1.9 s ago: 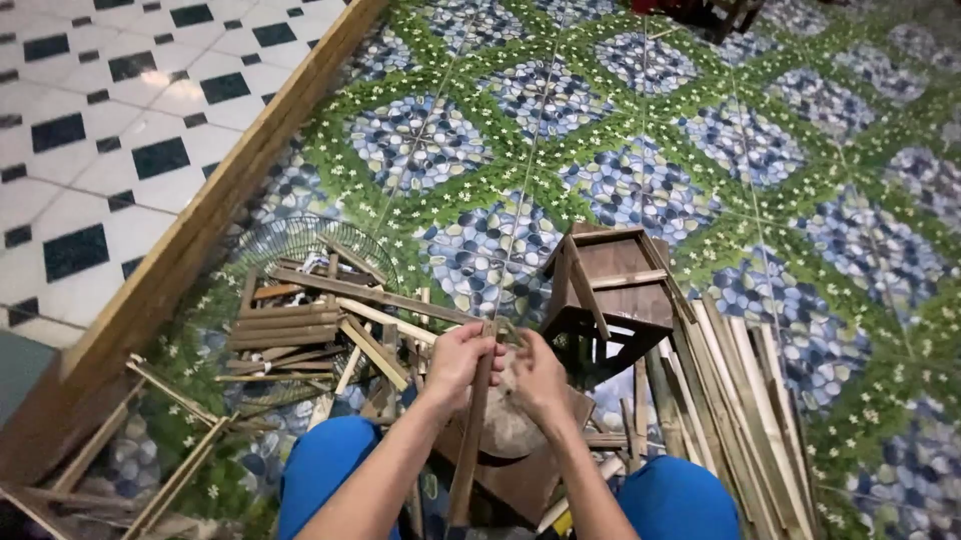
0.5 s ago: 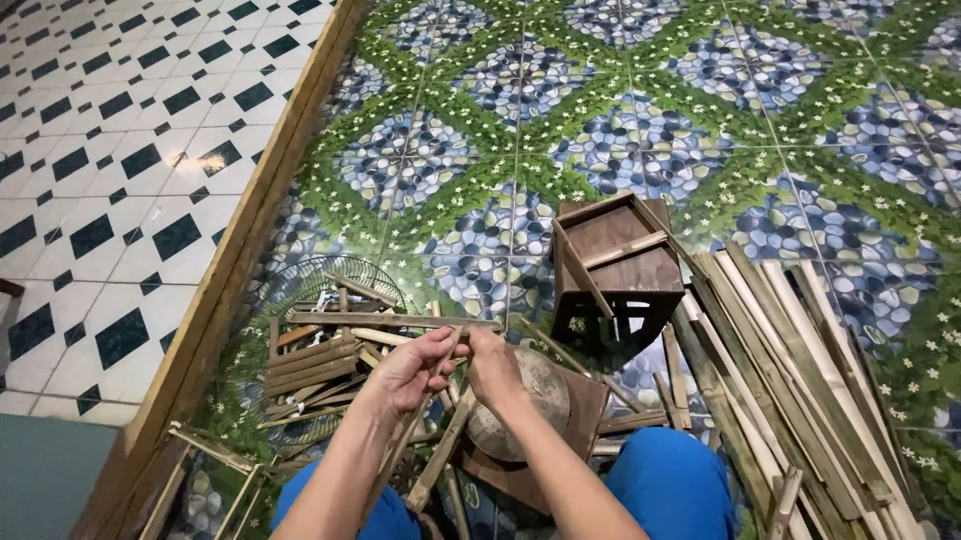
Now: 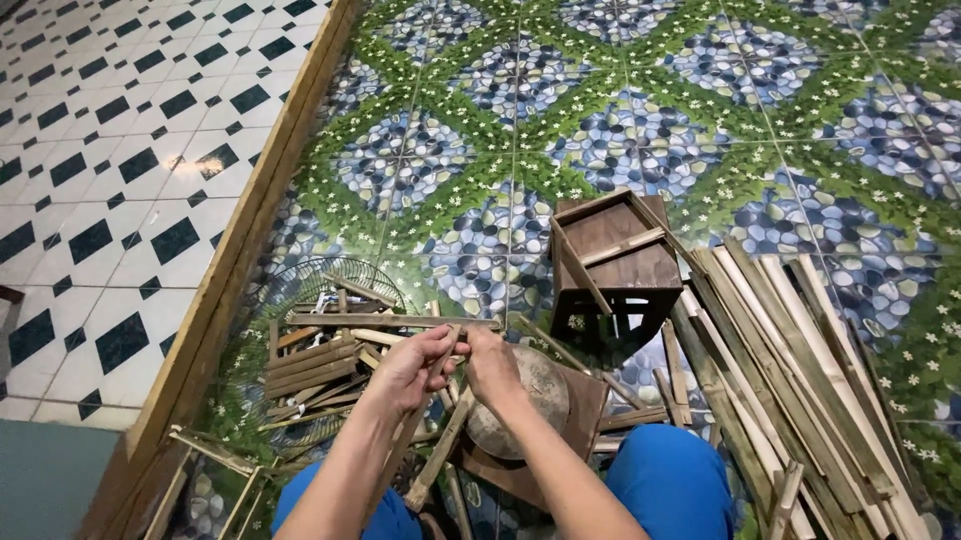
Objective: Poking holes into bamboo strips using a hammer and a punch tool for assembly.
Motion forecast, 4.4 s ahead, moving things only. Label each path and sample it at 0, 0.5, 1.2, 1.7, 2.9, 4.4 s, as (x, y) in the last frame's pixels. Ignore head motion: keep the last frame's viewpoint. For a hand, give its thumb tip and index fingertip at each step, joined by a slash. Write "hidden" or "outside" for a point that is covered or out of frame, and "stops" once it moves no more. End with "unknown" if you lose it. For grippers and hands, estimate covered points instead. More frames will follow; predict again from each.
U-shaped bamboo strip frame: (438, 413) (439, 413) (474, 370) (458, 389) (461, 420) (468, 419)
claw hammer with yellow and black handle: (608, 493) (608, 493) (622, 486) hidden (523, 364) (508, 342)
left hand: (450, 340)/(448, 327) (450, 339)/(449, 319) (461, 329)/(461, 316) (451, 330)/(455, 315) (475, 345)/(479, 325) (488, 337)/(492, 333)
right hand: (478, 356)/(462, 349) (469, 342)/(460, 341) (602, 486)/(613, 498) unknown

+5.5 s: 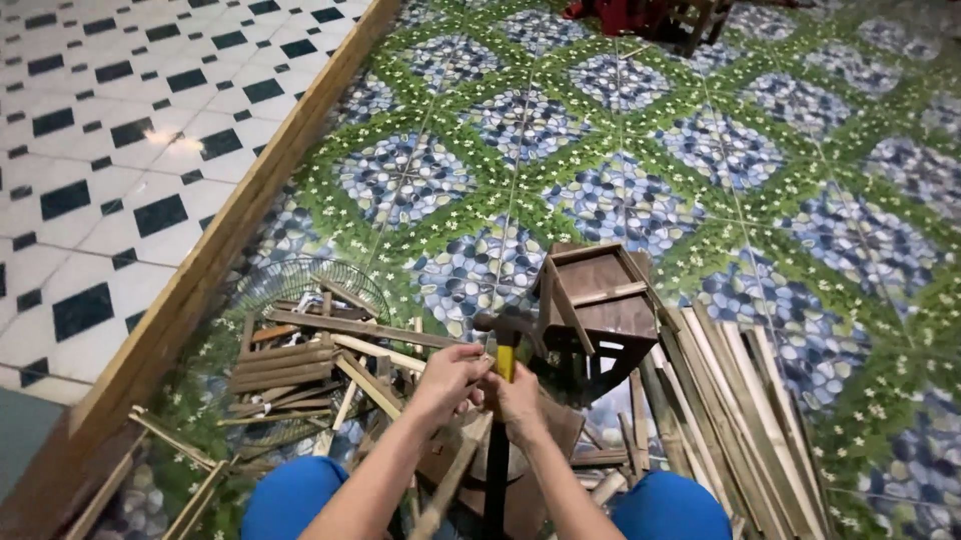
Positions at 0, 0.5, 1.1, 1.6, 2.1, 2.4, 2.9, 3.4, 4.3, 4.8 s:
U-shaped bamboo strip frame: (458, 450) (425, 449) (466, 438) (483, 428) (484, 414) (488, 420) (489, 419) (488, 411) (490, 424) (489, 366)
claw hammer with yellow and black handle: (503, 387) (482, 395) (494, 393) (524, 403) (569, 392) (559, 381) (543, 378) (558, 369) (567, 461) (574, 424)
left hand: (482, 364)/(479, 355) (465, 360)/(467, 366) (480, 349)/(475, 349) (509, 364)/(518, 383) (496, 374)/(506, 392) (507, 369)/(512, 388) (504, 390)/(518, 397) (516, 371)/(493, 406) (465, 365)/(467, 347) (435, 366)/(439, 340)
right hand: (481, 373)/(488, 367) (468, 371)/(490, 371) (479, 373)/(482, 368) (511, 387)/(515, 385) (550, 396)/(555, 385) (540, 383)/(540, 376) (533, 377)/(534, 366) (543, 369)/(544, 343) (548, 450)/(565, 430) (548, 403)/(563, 386)

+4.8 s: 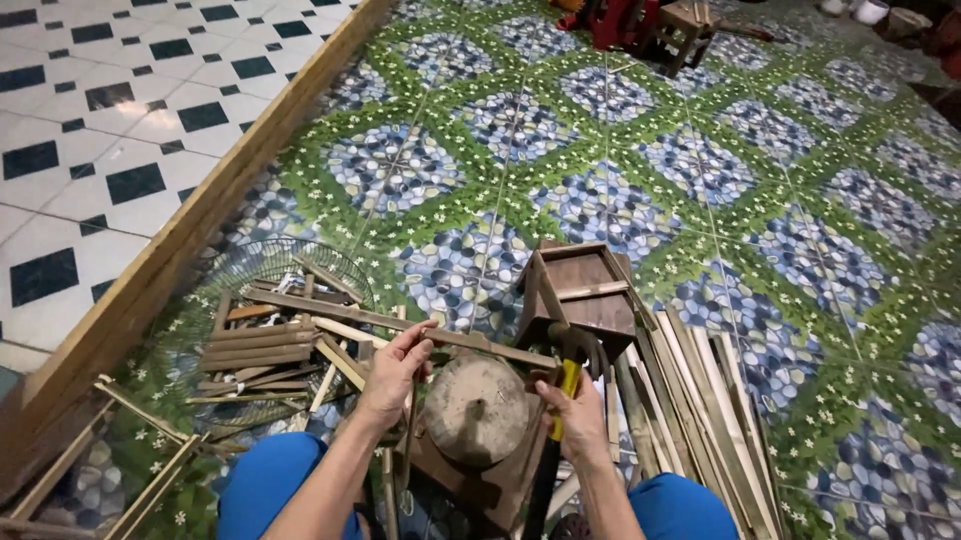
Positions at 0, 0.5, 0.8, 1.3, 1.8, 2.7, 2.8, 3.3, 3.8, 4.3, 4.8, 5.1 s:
U-shaped bamboo strip frame: (483, 348) (490, 359) (491, 360) (498, 363) (492, 356) (488, 359) (489, 359) (491, 359) (448, 365) (452, 360) (530, 370) (544, 363)
claw hammer with yellow and black handle: (562, 408) (565, 412) (564, 416) (568, 419) (563, 418) (559, 419) (560, 416) (568, 414) (550, 428) (510, 426) (516, 443) (516, 443)
left hand: (432, 344)/(436, 320) (436, 361)/(443, 334) (438, 363)/(439, 334) (443, 365)/(444, 336) (437, 351)/(439, 330) (437, 354)/(436, 331) (436, 354)/(435, 328) (437, 354)/(437, 328) (397, 352)/(403, 352) (394, 349)/(401, 350) (468, 370)/(470, 350) (483, 364)/(492, 350)
right hand: (537, 387)/(552, 372) (544, 389)/(555, 373) (545, 389)/(557, 376) (555, 391)/(559, 376) (554, 386)/(559, 383) (550, 380)/(552, 379) (549, 381)/(549, 376) (556, 383)/(564, 373) (538, 383)/(537, 394) (511, 396)/(524, 401) (596, 383)/(589, 373) (619, 385)/(611, 367)

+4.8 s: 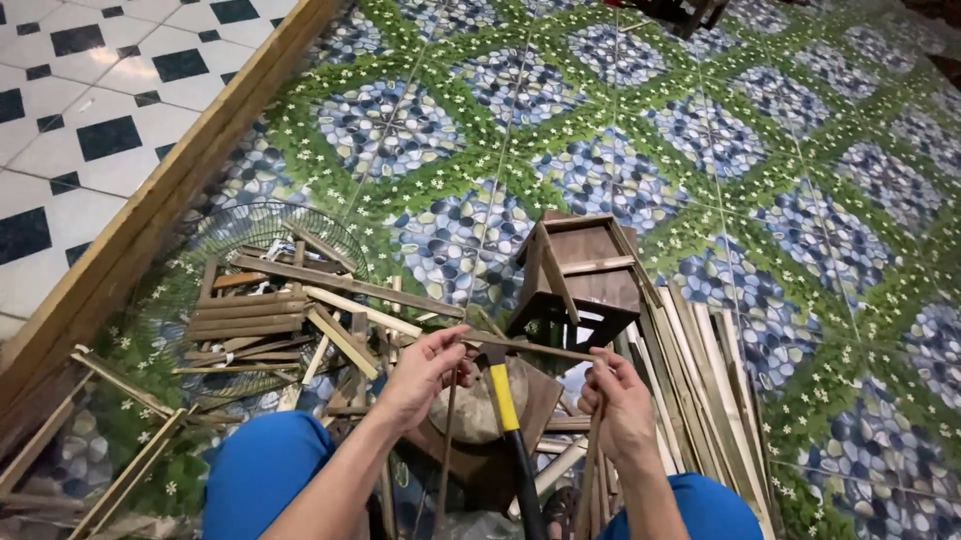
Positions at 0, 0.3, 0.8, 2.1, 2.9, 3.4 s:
U-shaped bamboo strip frame: (529, 349) (544, 343) (541, 342) (494, 319) (474, 348) (449, 332)
left hand: (463, 349)/(465, 327) (479, 343)/(489, 328) (479, 339)/(490, 323) (443, 403)/(441, 391) (451, 430)/(453, 426) (419, 365)/(418, 365)
right hand: (598, 364)/(590, 353) (621, 367)/(614, 347) (617, 362)/(607, 342) (551, 392)/(554, 377) (518, 395)/(521, 386) (482, 395)/(481, 389)

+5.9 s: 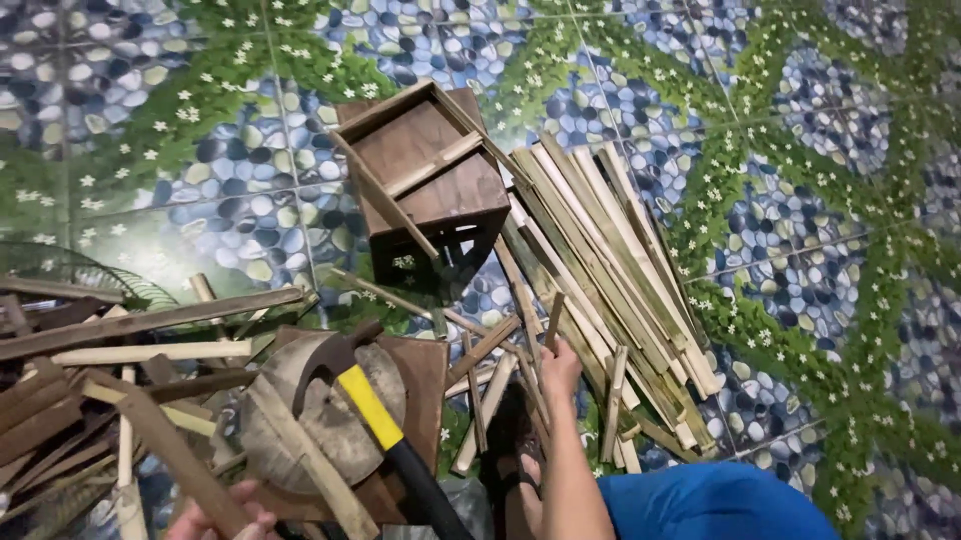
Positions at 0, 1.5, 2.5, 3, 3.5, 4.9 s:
U-shaped bamboo strip frame: (210, 435) (246, 510) (228, 409) (265, 340) (234, 331) (230, 347)
short dark bamboo strip: (554, 324) hidden (242, 529) (330, 431) (319, 432) (315, 452)
left hand: (260, 514)/(256, 487) outside/(234, 501) (300, 468)/(295, 478) (284, 501)/(269, 471) outside/(172, 527) outside/(154, 534)
right hand: (545, 347)/(546, 337) (265, 513)/(248, 480) (253, 482)/(262, 467) (409, 388)/(393, 380) (435, 386)/(408, 375) (437, 401)/(399, 397)

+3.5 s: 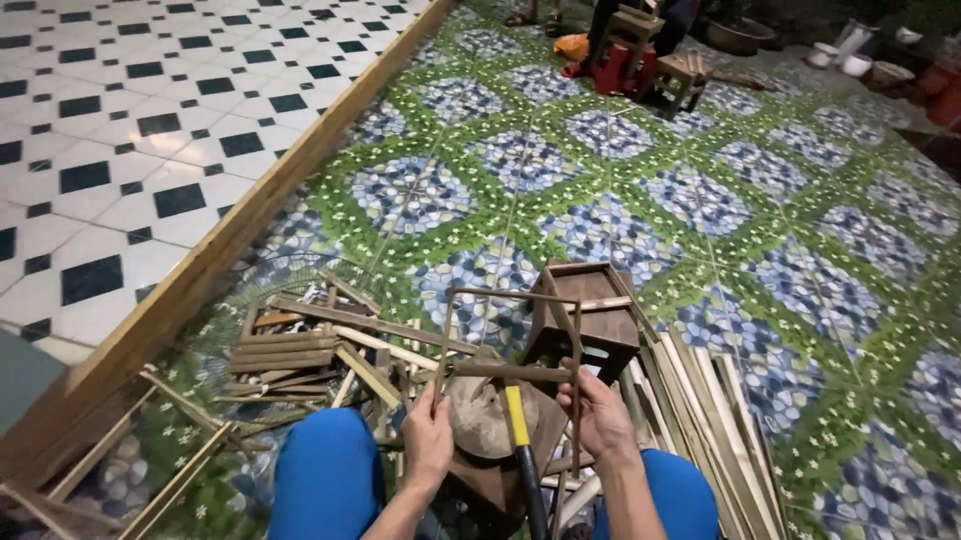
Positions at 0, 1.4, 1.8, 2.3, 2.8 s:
U-shaped bamboo strip frame: (514, 300) (517, 301) (504, 366) (504, 405) (492, 400)
short dark bamboo strip: (512, 372) (514, 372) (504, 418) hidden hidden
left hand: (445, 399)/(434, 379) (449, 393)/(434, 372) (468, 447)/(469, 438) (506, 385)/(508, 382) (502, 387)/(489, 396)
right hand: (581, 371)/(567, 364) (585, 368)/(563, 365) (531, 396)/(538, 394) (509, 395)/(505, 394) (493, 419)/(486, 393)

